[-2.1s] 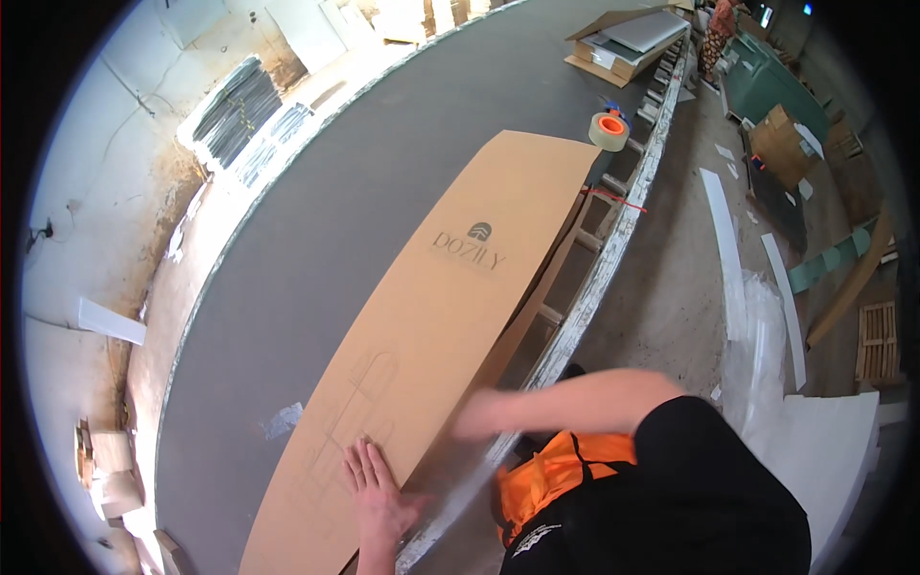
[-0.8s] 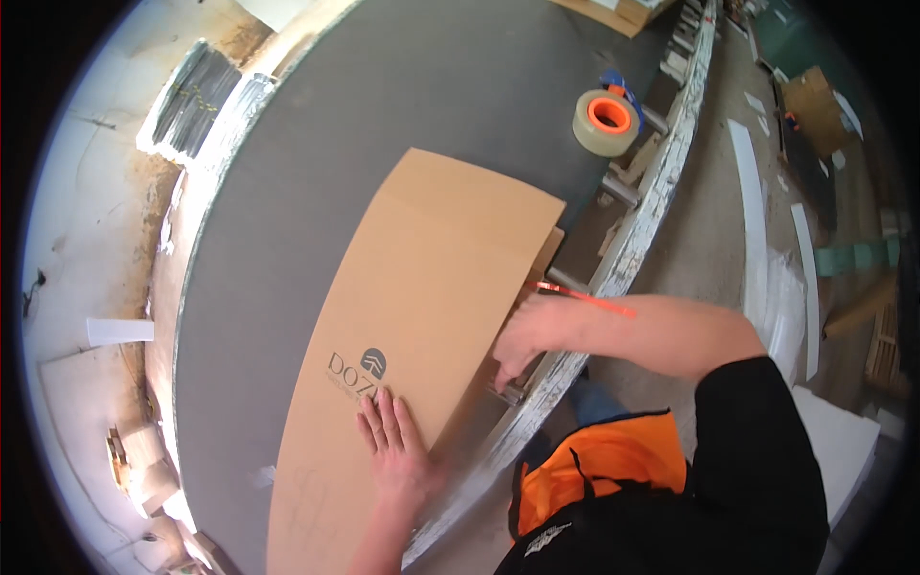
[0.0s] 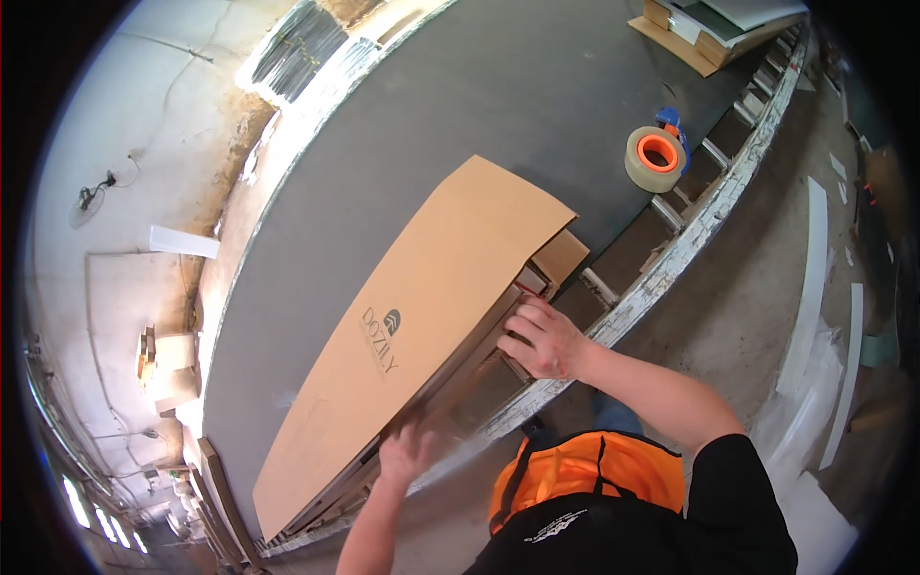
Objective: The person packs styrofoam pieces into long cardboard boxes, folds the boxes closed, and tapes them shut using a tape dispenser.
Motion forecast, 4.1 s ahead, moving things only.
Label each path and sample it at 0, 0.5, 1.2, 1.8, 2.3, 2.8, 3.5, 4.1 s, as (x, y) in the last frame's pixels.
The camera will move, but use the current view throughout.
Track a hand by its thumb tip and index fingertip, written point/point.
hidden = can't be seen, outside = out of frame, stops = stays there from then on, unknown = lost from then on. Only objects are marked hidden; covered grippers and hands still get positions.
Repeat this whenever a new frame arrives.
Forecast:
long brown DOZILY cardboard box: (374, 374) (375, 377) (395, 422) (388, 430) (375, 418) (371, 434) (369, 440) (362, 425)
left hand: (431, 434)/(416, 412) (370, 475)/(368, 467) (433, 448)/(412, 419) (439, 456)/(437, 434) (438, 458)/(405, 416) (430, 468)/(419, 438) (426, 471)/(412, 438) (419, 461)/(398, 431)
right hand: (509, 354)/(507, 342) (513, 338)/(503, 332) (553, 413)/(555, 403) (524, 445)/(534, 431) (415, 427)/(394, 407) (418, 409)/(406, 378) (473, 435)/(471, 411) (430, 427)/(431, 388)

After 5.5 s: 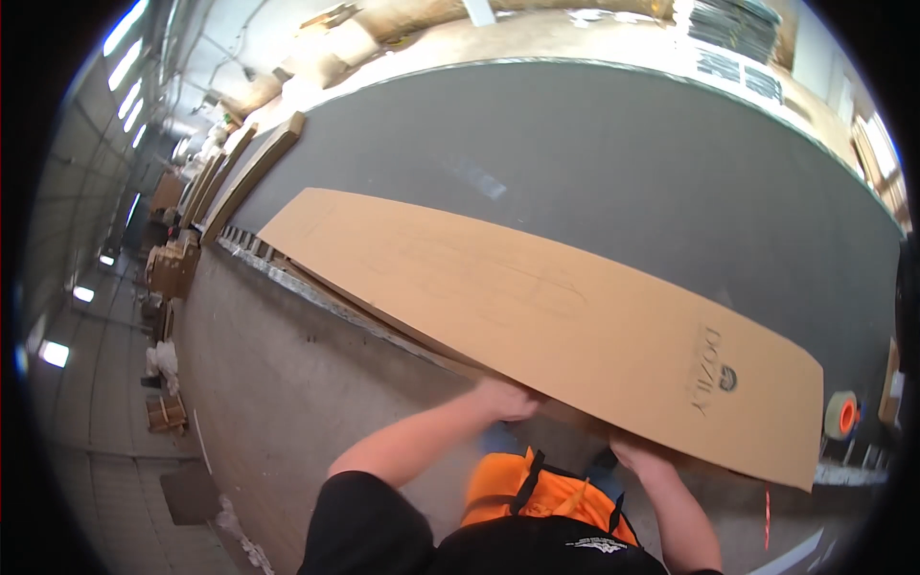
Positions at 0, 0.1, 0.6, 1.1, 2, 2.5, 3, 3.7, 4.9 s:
long brown DOZILY cardboard box: (539, 309) (521, 302) (438, 264) (469, 282) (582, 314) (567, 313) (568, 324) (588, 351) (625, 375)
left hand: (541, 384)/(554, 358) (459, 338)/(476, 322) (388, 324)/(393, 311) (372, 273)/(378, 260) (517, 353)/(514, 327) (509, 350)/(512, 335) (483, 352)/(478, 340) (547, 411)/(595, 376) (600, 360)/(638, 314)
right hand: (616, 410)/(620, 391) (620, 423)/(626, 408) (497, 356)/(516, 344) (473, 349)/(494, 336) (632, 413)/(660, 390) (669, 433)/(676, 419) (658, 451)/(671, 431) (626, 441)/(644, 419) (589, 425)/(589, 420)

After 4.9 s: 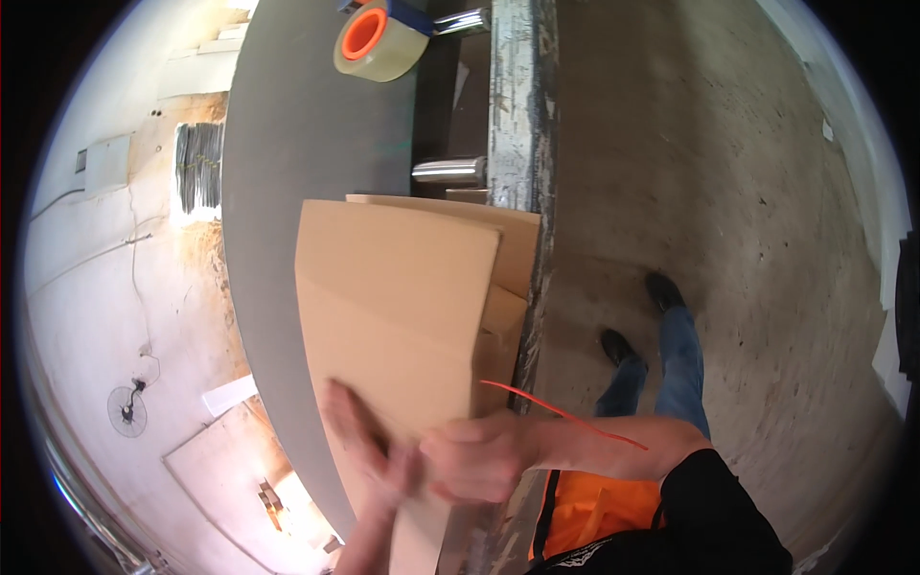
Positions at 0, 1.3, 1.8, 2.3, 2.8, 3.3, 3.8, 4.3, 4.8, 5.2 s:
long brown DOZILY cardboard box: (402, 402) (419, 460) (431, 462) (420, 489) (428, 488) (421, 495) (419, 502) (422, 500) (425, 509) (417, 545)
blue and orange tape dispenser: (379, 36) (379, 36) (412, 79) (440, 541) (527, 512) (583, 459) (367, 538) (523, 457) (671, 477) outside
left hand: (396, 432)/(341, 391) (511, 470)/(483, 439) (509, 476)/(492, 449) (508, 468)/(484, 448) (511, 474)/(490, 458) (499, 488)/(466, 471) (502, 483)/(423, 464) (506, 487)/(434, 463) (465, 552)/(408, 554) outside
right hand: (442, 474)/(455, 458) (553, 288)/(553, 308) (437, 70)/(430, 50) (517, 505)/(416, 469) (594, 511)/(548, 475) (585, 481)/(564, 449) (417, 523)/(381, 501) (565, 478)/(559, 452) (682, 476)/(673, 448) (444, 574)/(420, 541)

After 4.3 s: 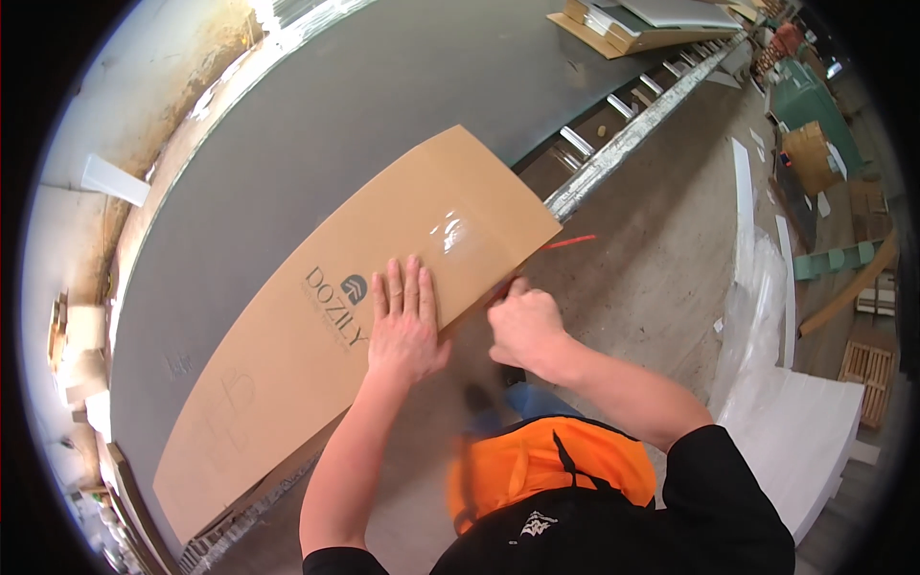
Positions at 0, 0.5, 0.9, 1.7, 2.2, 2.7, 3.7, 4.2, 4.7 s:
long brown DOZILY cardboard box: (309, 338) (298, 353) (245, 404) (277, 383) (221, 449) (203, 479) (202, 474) (237, 438) (241, 433)
blue and orange tape dispenser: (503, 295) (560, 403) (327, 395) (291, 381) stops
left hand: (446, 335)/(418, 268) (337, 413)/(282, 374) (285, 501)/(260, 490) (256, 484)/(244, 472) (269, 511)/(258, 497) (241, 516)/(226, 495) (241, 547)/(231, 541) (244, 513)/(212, 481) (260, 507)/(235, 463)
right hand: (511, 339)/(514, 317) (564, 412)/(559, 388) (368, 386)/(368, 326) (339, 459)/(331, 442) (312, 463)/(302, 449) (285, 507)/(262, 492) (245, 492)/(248, 477) (267, 486)/(259, 478) (286, 484)/(279, 479)

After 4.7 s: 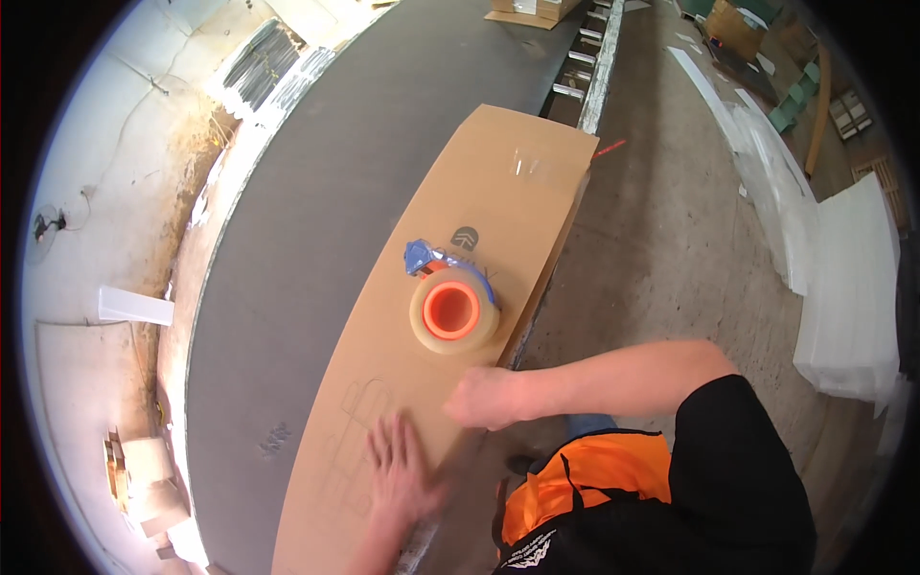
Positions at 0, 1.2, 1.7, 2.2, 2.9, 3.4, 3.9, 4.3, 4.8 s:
long brown DOZILY cardboard box: (402, 388) (376, 441) (377, 446) (365, 435) (351, 497) (341, 517) (339, 523) (343, 516) (341, 499)
blue and orange tape dispenser: (451, 303) (465, 363) (487, 421) (488, 427) (353, 541) outside (451, 554) (466, 545) (483, 534)
left hand: (444, 486)/(402, 430) (455, 461)/(453, 421) (451, 470)/(452, 436) (439, 478)/(437, 449) (406, 543)/(385, 525) (403, 546)/(385, 534) (399, 552)/(385, 540) (396, 555)/(380, 543) (420, 524)/(368, 515)
right hand: (484, 415)/(476, 408) (490, 350)/(458, 298) (511, 415)/(498, 390) (516, 445)/(501, 412) (368, 534)/(349, 512) outside/(457, 557) (454, 566)/(450, 545) (434, 560)/(434, 546) (502, 552)/(486, 532)

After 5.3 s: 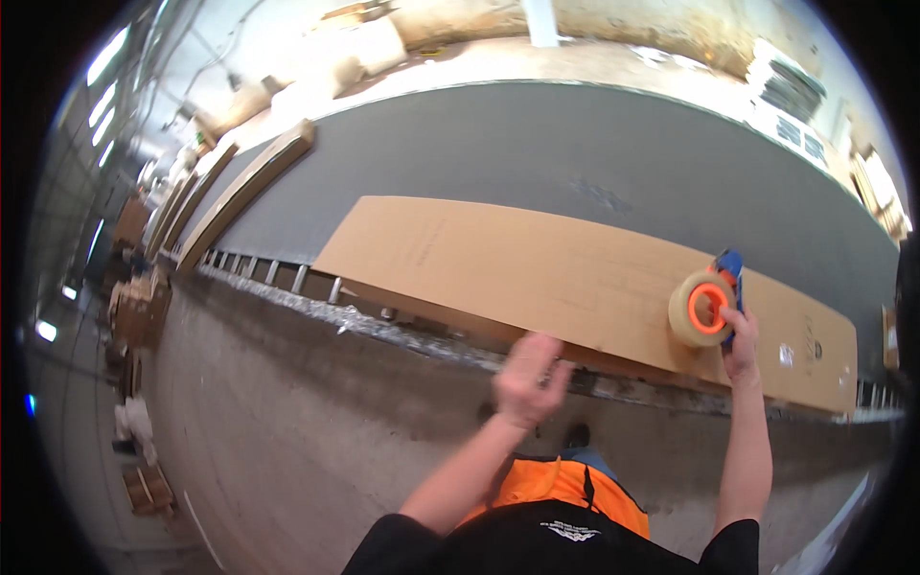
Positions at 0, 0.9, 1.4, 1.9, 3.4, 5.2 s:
long brown DOZILY cardboard box: (604, 287) (441, 271) (442, 307) (505, 315) (482, 313) (372, 307)
blue and orange tape dispenser: (709, 303) (629, 311) (629, 311) (629, 311) (493, 312) (360, 361)
left hand: (555, 363)/(544, 342) (395, 336)/(394, 325) (380, 372)/(374, 358) (400, 371)/(413, 319) (419, 373)/(450, 349) (324, 348)/(335, 331)
right hand: (730, 312)/(726, 290) (436, 221)/(473, 225) (435, 382)/(438, 356) (424, 374)/(423, 362) (499, 317)/(510, 286) (353, 388)/(365, 381)

